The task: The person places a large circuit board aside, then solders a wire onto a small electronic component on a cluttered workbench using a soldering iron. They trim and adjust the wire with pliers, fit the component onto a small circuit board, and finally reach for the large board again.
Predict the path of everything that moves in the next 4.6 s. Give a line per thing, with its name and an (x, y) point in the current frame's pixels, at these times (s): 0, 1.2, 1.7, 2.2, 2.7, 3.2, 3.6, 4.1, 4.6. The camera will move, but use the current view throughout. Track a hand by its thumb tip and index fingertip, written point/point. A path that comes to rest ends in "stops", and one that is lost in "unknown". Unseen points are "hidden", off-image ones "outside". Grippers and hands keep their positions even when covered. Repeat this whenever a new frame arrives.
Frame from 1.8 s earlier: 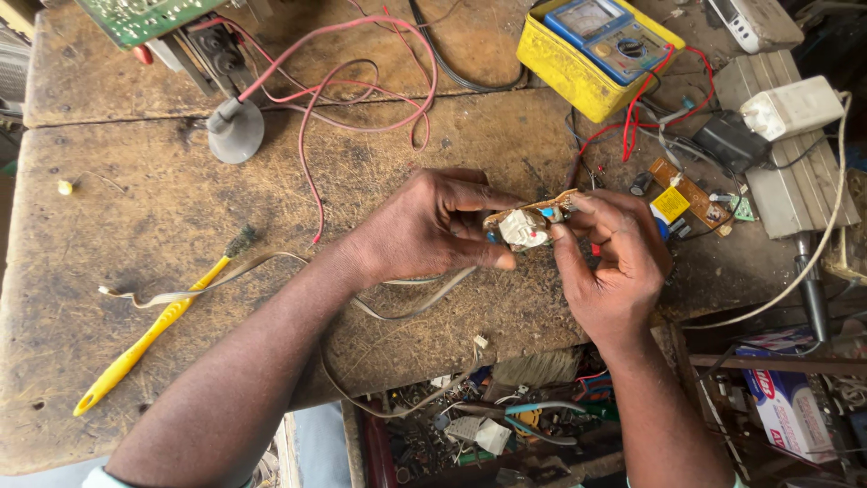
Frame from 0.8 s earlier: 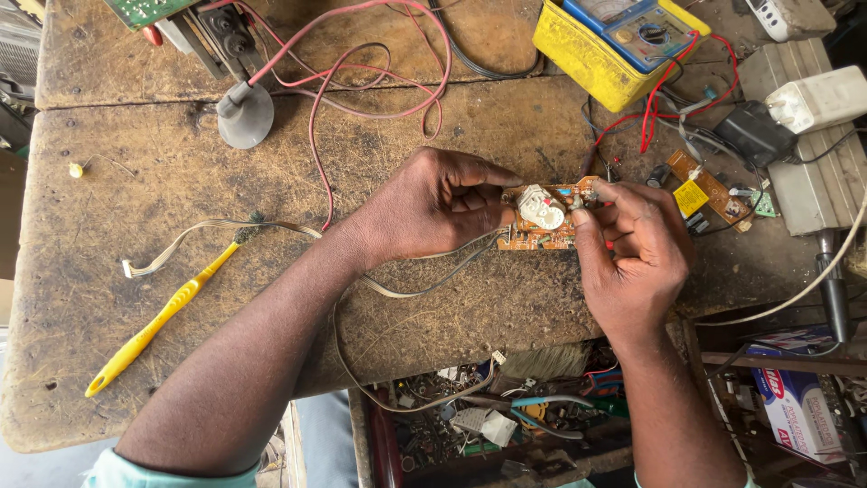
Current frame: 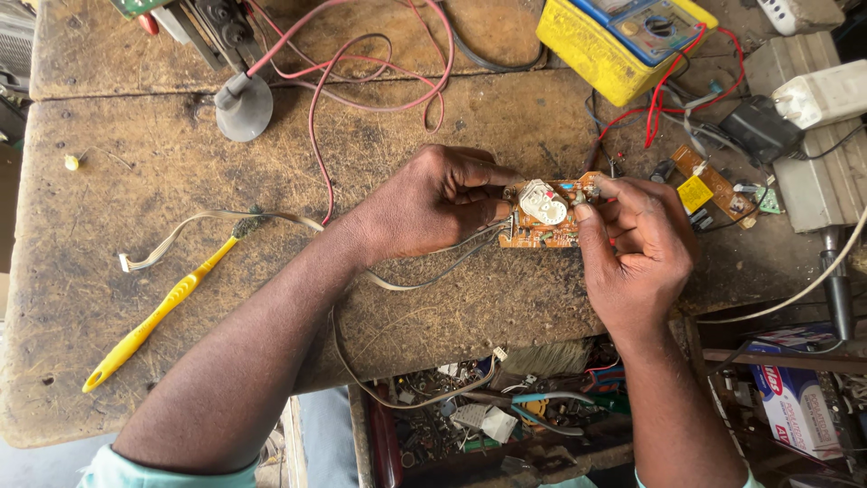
small orange circuit board with ribbon wires: (547, 214) (577, 214) (547, 201) (535, 201) (544, 214) (599, 189) outside outside (768, 429)
left hand: (506, 211)/(530, 188) (519, 235)/(546, 211) (487, 193)/(516, 162) (477, 178)/(496, 129) (518, 273)/(547, 170) (520, 194)/(517, 104) (500, 161)/(519, 109) (486, 111)/(465, 49) (499, 311)/(486, 267)
right hand: (586, 208)/(602, 179) (603, 213)/(642, 179) (585, 226)/(616, 171) (558, 237)/(591, 167) (555, 247)/(594, 174) (614, 215)/(661, 170) (858, 173)/outside outside (697, 475)/outside

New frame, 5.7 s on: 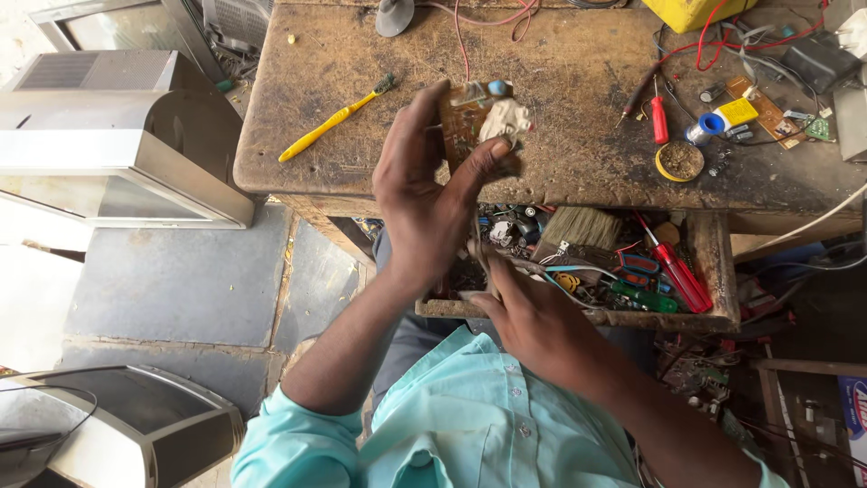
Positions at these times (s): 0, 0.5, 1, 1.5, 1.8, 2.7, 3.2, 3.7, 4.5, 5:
small orange circuit board with ribbon wires: (481, 129) (540, 253) (503, 205) (535, 272) (530, 275) (555, 172) (548, 170) stops
left hand: (504, 150)/(458, 82) (528, 272)/(538, 204) (520, 218)/(497, 163) (545, 268)/(549, 222) (546, 312)/(548, 259) (550, 170)/(567, 142) (542, 162)/(554, 140) (536, 170)/(547, 144) (536, 194)/(544, 143) (532, 191)/(545, 145)
right hand: (480, 300)/(480, 254) (596, 213)/(594, 195) (530, 296)/(522, 269) (555, 282)/(565, 262) (577, 280)/(562, 260) (580, 173)/(573, 153) (568, 167)/(567, 150) (560, 157)/(567, 133) (545, 153)/(552, 127) (547, 160)/(547, 133)

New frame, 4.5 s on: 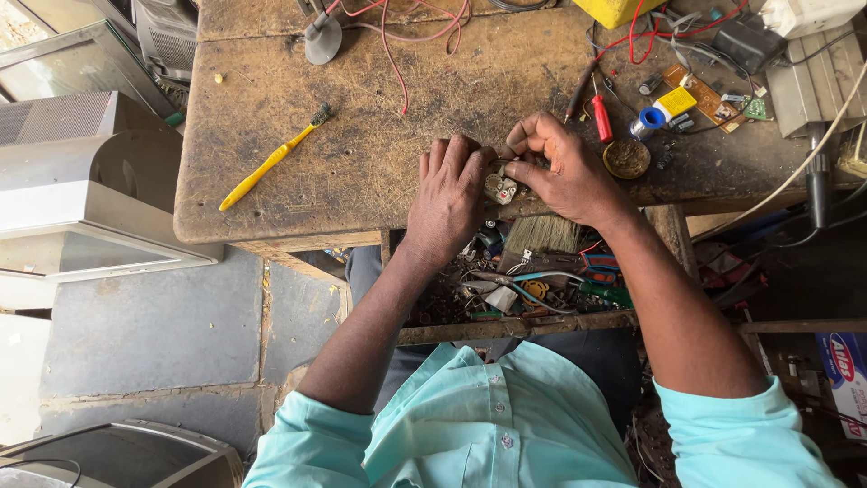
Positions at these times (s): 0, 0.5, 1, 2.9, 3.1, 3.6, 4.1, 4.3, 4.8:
small orange circuit board with ribbon wires: (500, 180) (500, 180) (502, 181) outside outside hidden hidden hidden hidden
yellow toothbrush: (276, 157) (276, 157) (276, 157) (276, 157) (276, 157) (276, 157) (276, 157) (276, 157) (325, 167)
right hand: (493, 163)/(497, 136) (497, 169)/(493, 142) (511, 171)/(513, 151) outside outside unknown

